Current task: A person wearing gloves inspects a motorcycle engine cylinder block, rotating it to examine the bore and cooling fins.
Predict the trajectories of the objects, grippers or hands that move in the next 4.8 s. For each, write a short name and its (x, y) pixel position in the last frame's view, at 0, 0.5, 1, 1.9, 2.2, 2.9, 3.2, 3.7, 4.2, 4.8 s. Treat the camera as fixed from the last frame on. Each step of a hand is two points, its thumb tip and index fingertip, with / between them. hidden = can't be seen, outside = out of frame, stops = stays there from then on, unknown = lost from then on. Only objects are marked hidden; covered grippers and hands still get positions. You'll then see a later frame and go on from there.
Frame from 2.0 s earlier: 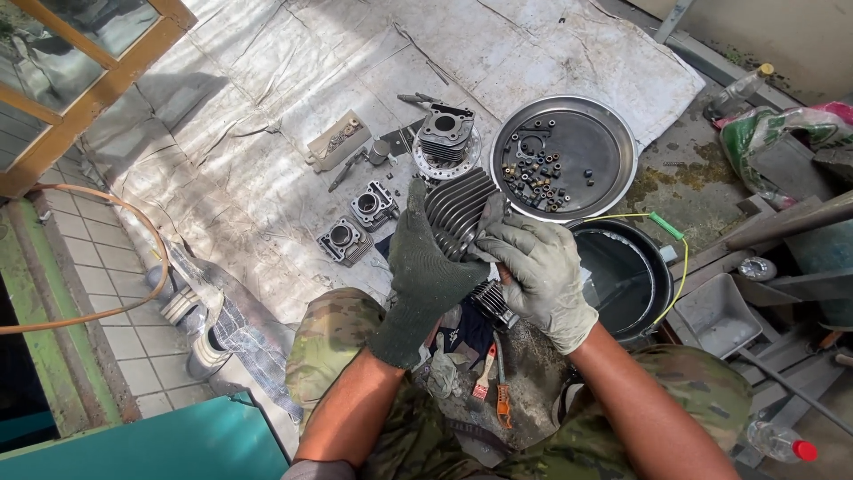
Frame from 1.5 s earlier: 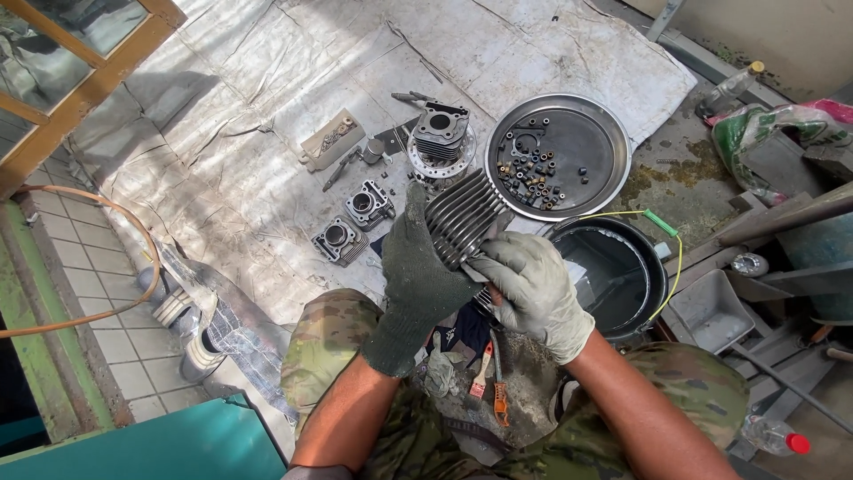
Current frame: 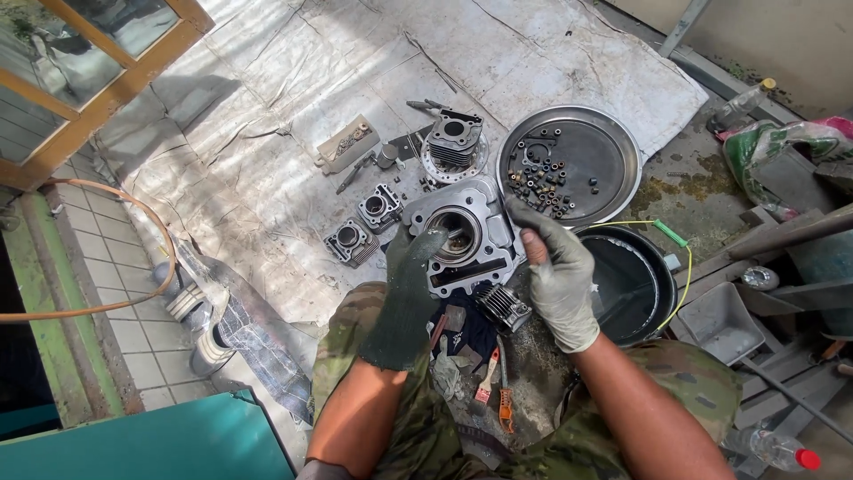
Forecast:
large finned silver engine cylinder block: (461, 235) (442, 226) (433, 226) (429, 231) (428, 234) (419, 226) (422, 226) (424, 216) (439, 234) (454, 242)
small piece of gray sandpaper: (489, 218) (483, 215) (479, 208) (477, 212) (480, 219) (448, 234) (459, 254) (470, 240) (482, 224) (486, 207)
left hand: (453, 221)/(428, 199) (459, 222)/(433, 196) (444, 216)/(411, 199) (433, 230)/(402, 209) (436, 232)/(415, 208) (434, 222)/(396, 204) (439, 227)/(381, 204) (447, 231)/(374, 200) (440, 224)/(396, 199) (472, 254)/(409, 201)
right hand: (519, 225)/(515, 211) (487, 259)/(481, 223) (441, 293)/(456, 238) (449, 293)/(460, 241) (450, 292)/(457, 246) (437, 300)/(430, 262) (444, 299)/(438, 268) (464, 304)/(437, 267) (477, 270)/(473, 229) (488, 242)/(489, 193)

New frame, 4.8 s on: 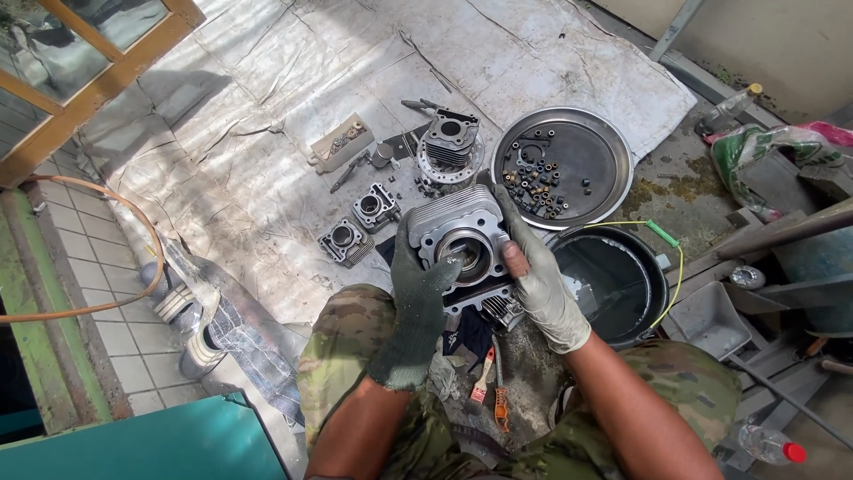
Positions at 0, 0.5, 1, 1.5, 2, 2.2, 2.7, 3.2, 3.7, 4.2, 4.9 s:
large finned silver engine cylinder block: (460, 245) (481, 250) (484, 252) (485, 261) (479, 256) (482, 254) (447, 244) (422, 234) (435, 243) (435, 237) (428, 236)
small piece of gray sandpaper: (491, 210) (492, 199) (506, 223) (476, 238) (499, 231) (476, 231) (489, 232) (478, 228) (479, 225) (487, 220) (475, 233)
left hand: (478, 257)/(413, 204) (491, 290)/(426, 207) (513, 289)/(447, 216) (501, 292)/(447, 221) (510, 278)/(446, 218) (502, 271)/(442, 211) (441, 240)/(404, 206) (430, 247)/(403, 212) (410, 245)/(424, 241) (420, 243)/(417, 235) (398, 251)/(379, 239)
right hand: (495, 245)/(494, 196) (534, 219)/(524, 205) (479, 294)/(499, 224) (483, 318)/(467, 245) (490, 284)/(482, 228) (469, 310)/(470, 243) (498, 282)/(494, 233) (450, 322)/(469, 236) (461, 305)/(471, 234) (517, 242)/(493, 212) (466, 273)/(467, 229)

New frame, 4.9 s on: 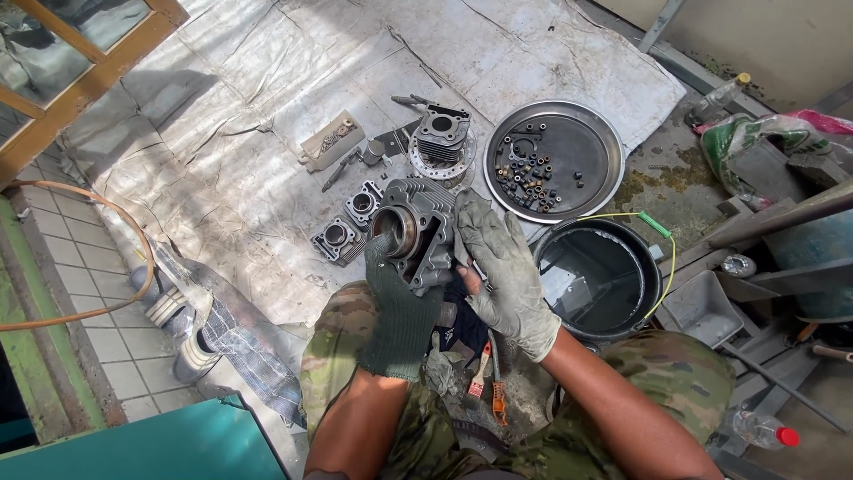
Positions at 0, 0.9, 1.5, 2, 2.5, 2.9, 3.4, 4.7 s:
large finned silver engine cylinder block: (418, 232) (404, 229) (431, 235) (428, 240) (426, 238) (450, 250) (455, 243) (422, 235)
small piece of gray sandpaper: (464, 227) (454, 223) (484, 225) (475, 212) (478, 223) (483, 206) (463, 218) (476, 244)
left hand: (389, 247)/(370, 236) (399, 263)/(351, 242) (456, 256)/(367, 217) (463, 255)/(367, 210) (443, 246)/(389, 206) (461, 264)/(400, 215) (457, 266)/(387, 206) (432, 240)/(383, 198)
right hand: (456, 268)/(456, 223) (436, 307)/(427, 255) (488, 259)/(484, 231) (465, 268)/(460, 233) (468, 280)/(460, 230) (470, 285)/(479, 207) (450, 296)/(447, 235) (481, 278)/(477, 264)

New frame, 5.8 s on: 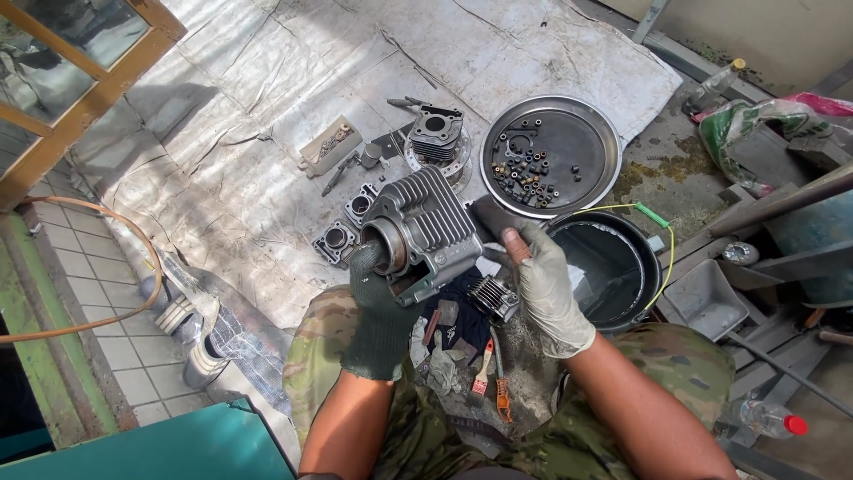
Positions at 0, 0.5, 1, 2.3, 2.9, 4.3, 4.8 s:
large finned silver engine cylinder block: (424, 233) (430, 255) (461, 281) (439, 268) (455, 278) (442, 257) (430, 277)
small piece of gray sandpaper: (492, 217) (463, 237) hidden (476, 240) hidden (490, 262) (478, 275)
left hand: (388, 272)/(380, 237) (434, 281)/(436, 236) (446, 308)/(455, 258) (417, 264)/(393, 241) (460, 293)/(422, 247) (418, 212)/(422, 204) (437, 232)/(429, 202)
right hand: (509, 233)/(495, 226) (461, 313)/(473, 269) (487, 286)/(468, 256) (470, 300)/(473, 257) (522, 279)/(483, 261) (486, 273)/(499, 241) (481, 295)/(467, 262)

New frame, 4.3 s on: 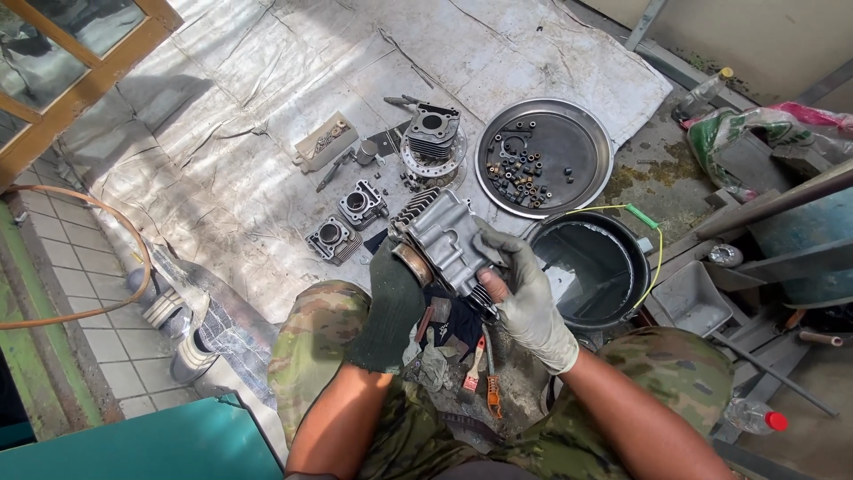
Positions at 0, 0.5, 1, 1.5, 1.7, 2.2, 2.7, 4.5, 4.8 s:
large finned silver engine cylinder block: (443, 245) (431, 264) (465, 276) (477, 279) (441, 260) (432, 244) (421, 250) outside (430, 383)
small piece of gray sandpaper: (489, 251) (478, 262) (500, 246) (492, 243) (484, 243) (458, 272) (476, 235) (510, 400) (495, 426)
left hand: (421, 200)/(423, 193) (439, 219)/(430, 191) (463, 277)/(452, 227) (464, 282)/(470, 249) (444, 282)/(448, 245) (430, 288)/(434, 254) (398, 297)/(401, 272) (475, 457)/(490, 426) (472, 447)/(483, 415)
right hand: (485, 262)/(498, 230) (480, 281)/(467, 250) (516, 258)/(490, 257) (499, 255)/(482, 230) (490, 284)/(475, 251) (449, 334)/(430, 290) (486, 239)/(468, 226) (533, 441)/(501, 399) (516, 451)/(491, 413)

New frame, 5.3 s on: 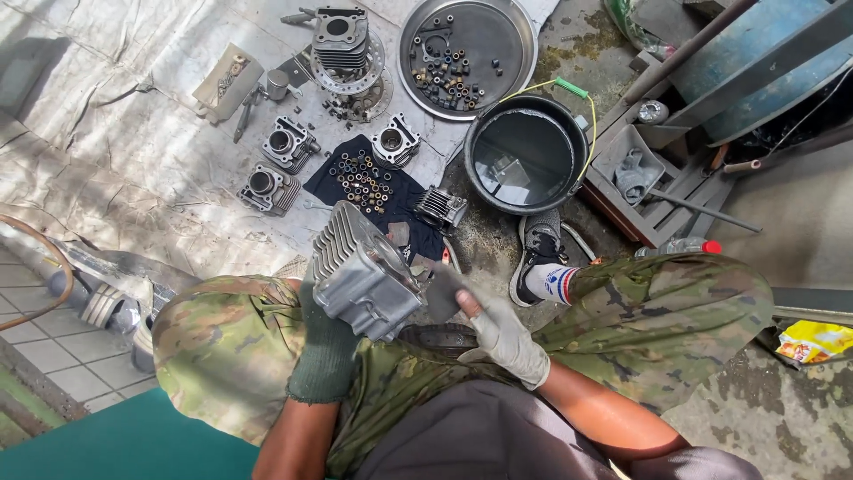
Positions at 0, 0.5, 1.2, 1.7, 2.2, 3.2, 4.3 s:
large finned silver engine cylinder block: (365, 273) (360, 270) (438, 266) (424, 269) (395, 276) stops
small piece of gray sandpaper: (444, 291) (435, 300) hidden hidden hidden (430, 253) (437, 261)
left hand: (388, 297)/(387, 273) (393, 286)/(381, 257) (420, 283)/(380, 237) (390, 279)/(388, 267) (357, 298)/(364, 284) (362, 311)/(358, 325) (378, 297)/(354, 264)
right hand: (456, 300)/(438, 277) (448, 315)/(424, 288) (479, 251)/(440, 251) (458, 256)/(441, 257) (428, 285)/(417, 273) (444, 233)/(434, 217) (422, 267)/(423, 247)

